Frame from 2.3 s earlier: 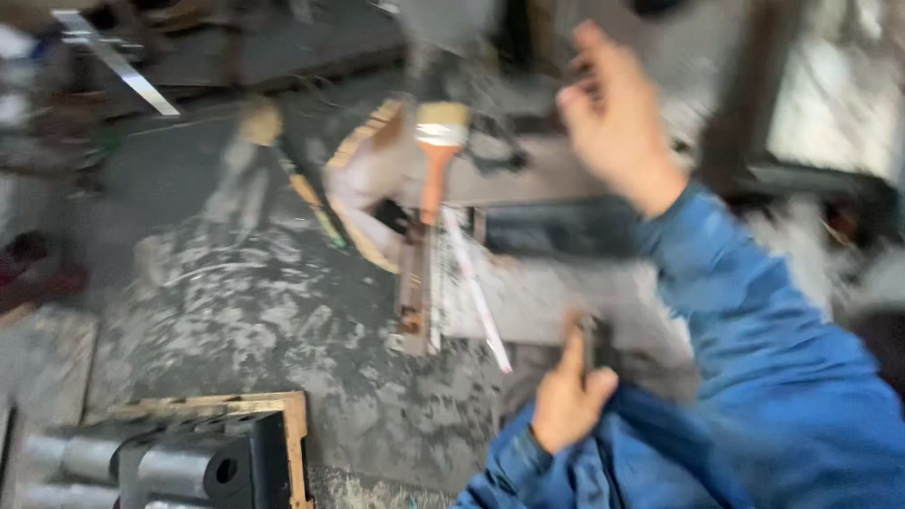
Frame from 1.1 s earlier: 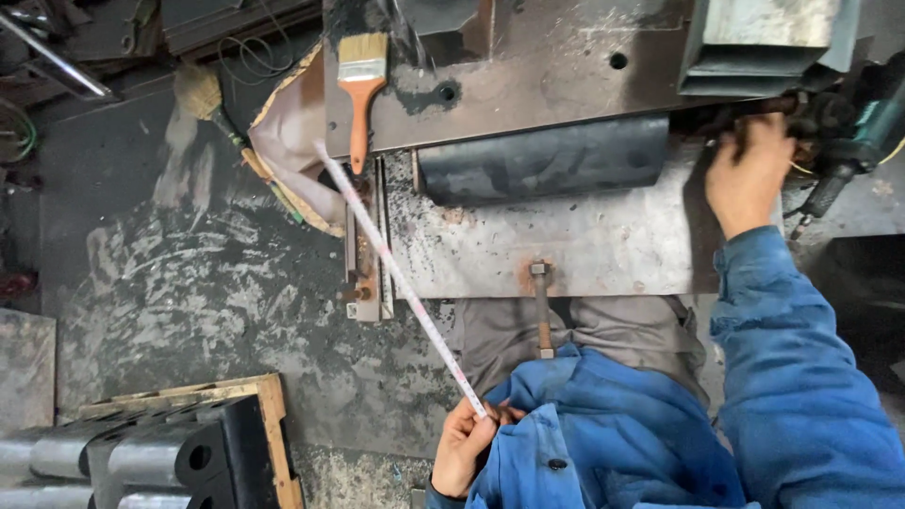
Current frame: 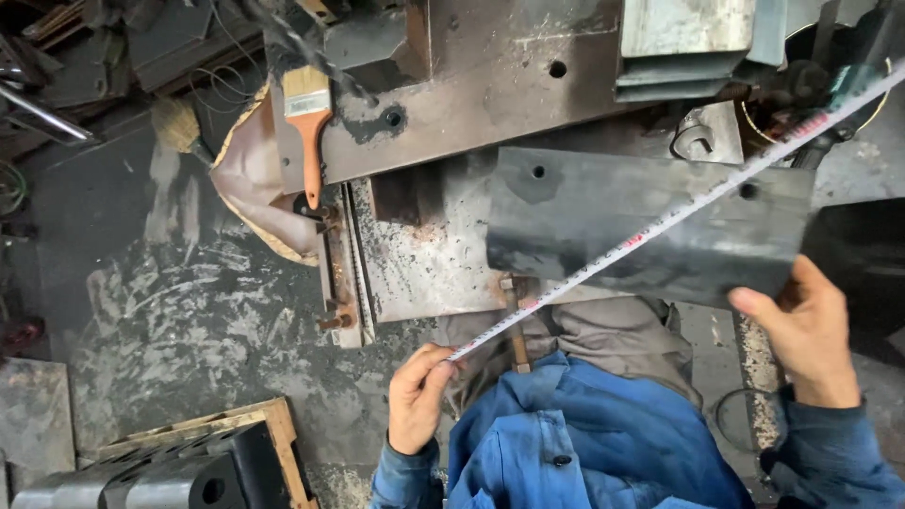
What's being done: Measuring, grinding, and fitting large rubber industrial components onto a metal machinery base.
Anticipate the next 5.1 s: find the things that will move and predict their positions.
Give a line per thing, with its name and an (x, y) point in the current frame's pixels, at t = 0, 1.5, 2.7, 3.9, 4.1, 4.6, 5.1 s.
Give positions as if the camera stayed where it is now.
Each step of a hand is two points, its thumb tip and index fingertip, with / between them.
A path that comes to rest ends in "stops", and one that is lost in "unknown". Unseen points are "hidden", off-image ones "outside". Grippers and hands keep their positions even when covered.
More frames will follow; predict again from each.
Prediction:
white measuring tape strip: (665, 226) (683, 150) (708, 176) (669, 173) stops
black rubber block with drilled holes: (648, 226) (656, 229) (672, 232) stops
left hand: (448, 365)/(458, 358) (496, 176)/(492, 173) (516, 171)/(513, 162) (503, 162)/(495, 149) stops
right hand: (738, 295)/(751, 261) (840, 195)/(832, 186) (904, 224)/(869, 239) (875, 229)/(854, 226) (866, 216)/(845, 197) (869, 216)/(847, 203) (872, 226)/(846, 222)

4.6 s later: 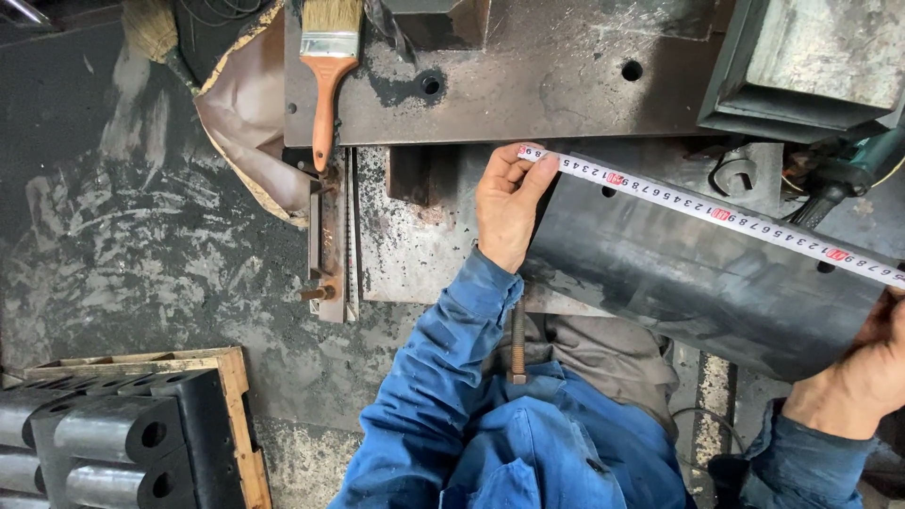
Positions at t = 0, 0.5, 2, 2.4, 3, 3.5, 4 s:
white measuring tape strip: (721, 215) (720, 216) (731, 221) (732, 221) (788, 243) (803, 252) (801, 250)
right hand: (904, 297)/(885, 278) outside/(880, 298) outside/(882, 304) outside/(886, 300) outside outside outside

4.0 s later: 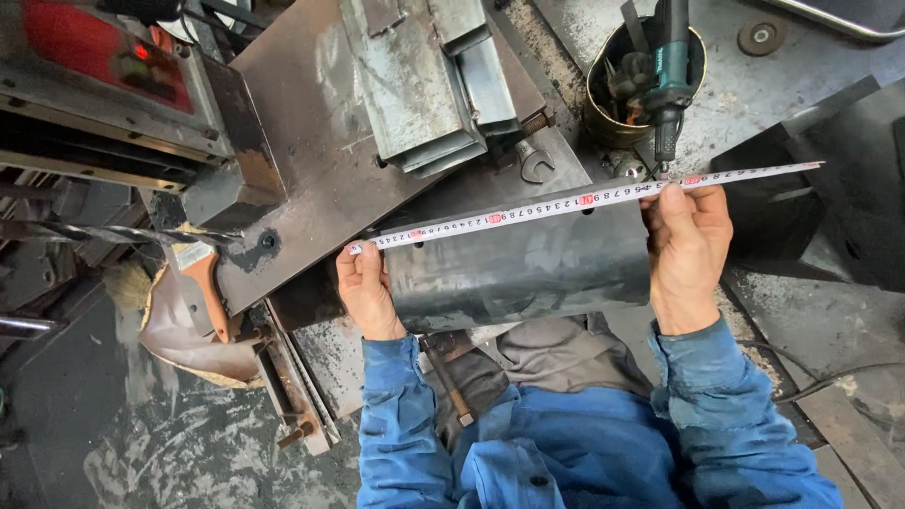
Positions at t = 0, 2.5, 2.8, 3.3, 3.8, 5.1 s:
white measuring tape strip: (583, 201) (260, 368) stops
black rubber block with drilled holes: (515, 262) (529, 305) (548, 275) (527, 239) (503, 283) (503, 283)
teal and black electric die grinder: (670, 68) (671, 69) (667, 86) (678, 150) (699, 270) (378, 205)
left hand: (367, 248)/(361, 244) (524, 324)/(499, 283) (579, 252)/(554, 219) (569, 232)/(541, 190) (610, 304)/(561, 187) (322, 401)/(270, 341)
right hand: (673, 187)/(676, 182) (657, 141)/(682, 137) (640, 149)/(653, 146) unknown

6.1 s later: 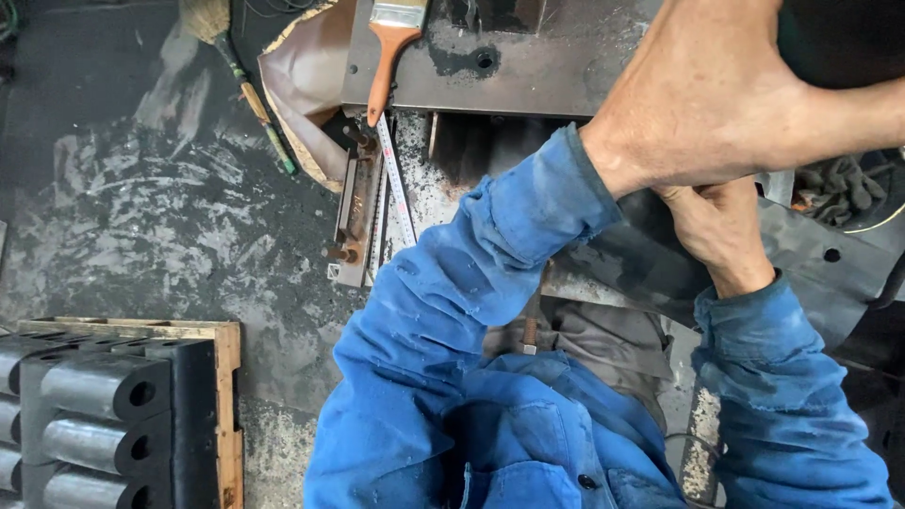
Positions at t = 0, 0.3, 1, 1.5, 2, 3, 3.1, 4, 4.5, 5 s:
teal and black electric die grinder: (841, 45) (843, 46) (835, 51) (826, 55) (828, 50) outside outside outside outside outside
left hand: outside (889, 135)/outside (895, 111)/outside (882, 115)/outside (888, 103)/outside outside outside outside outside outside
right hand: (652, 173)/(657, 149) (652, 177)/(661, 143) (640, 174)/(651, 148) (642, 174)/(652, 143) (642, 170)/(654, 139) (890, 283)/outside (887, 276)/outside (881, 274)/outside (873, 268)/outside (871, 274)/outside

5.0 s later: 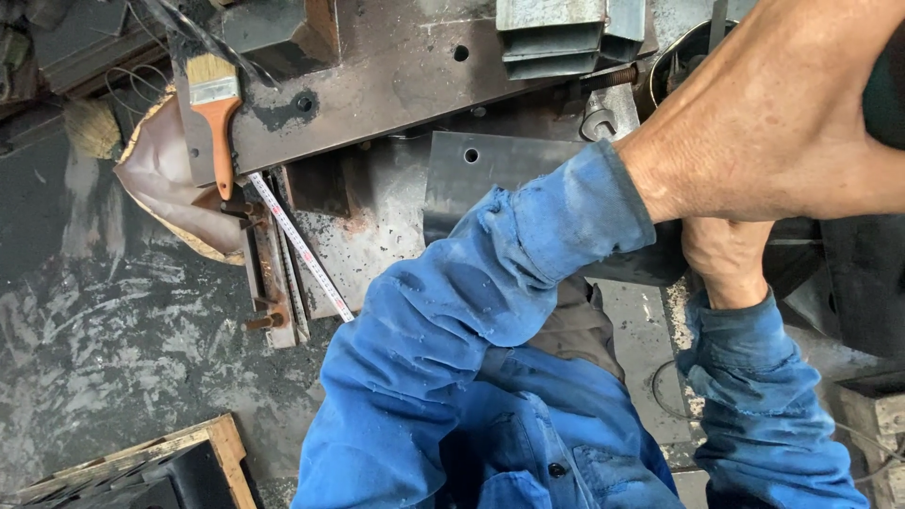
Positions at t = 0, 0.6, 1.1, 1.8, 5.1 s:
black rubber block with drilled holes: (513, 167) (513, 167) (513, 167) (513, 167) (550, 232)
teal and black electric die grinder: (885, 96) outside outside (883, 113) hidden
left hand: outside outside outside (745, 243)/(741, 190) (513, 276)/(482, 236)
right hand: (684, 179)/(729, 136) (746, 188)/(790, 129) outside (812, 248)/(824, 223) unknown

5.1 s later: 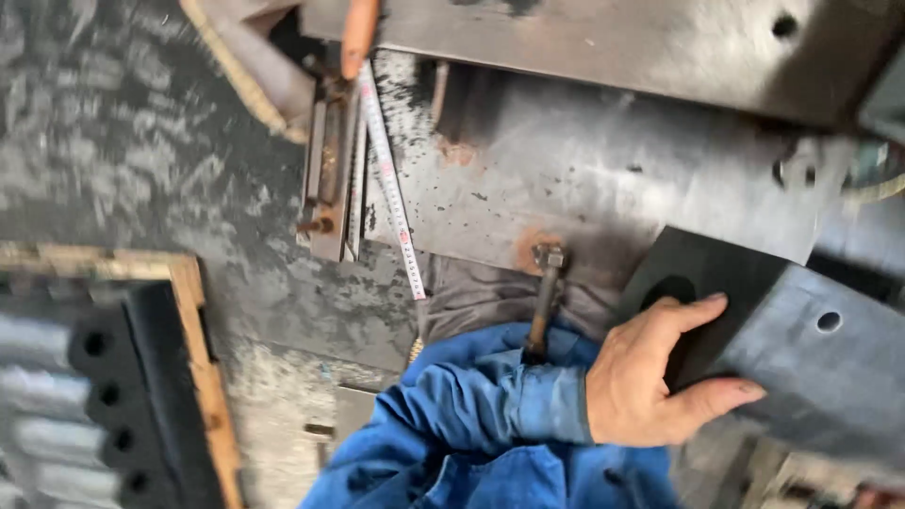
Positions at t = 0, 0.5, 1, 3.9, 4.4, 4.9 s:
black rubber block with drilled holes: (792, 353) (788, 366) (767, 343) hidden hidden outside
rusty metal jig with two pins: (328, 163) (328, 163) (328, 163) (404, 209) (584, 241) outside
left hand: (732, 390)/(691, 305) (727, 371)/(670, 293) (663, 298)/(622, 248) (332, 283)/(392, 288) (429, 353)/(478, 303) outside

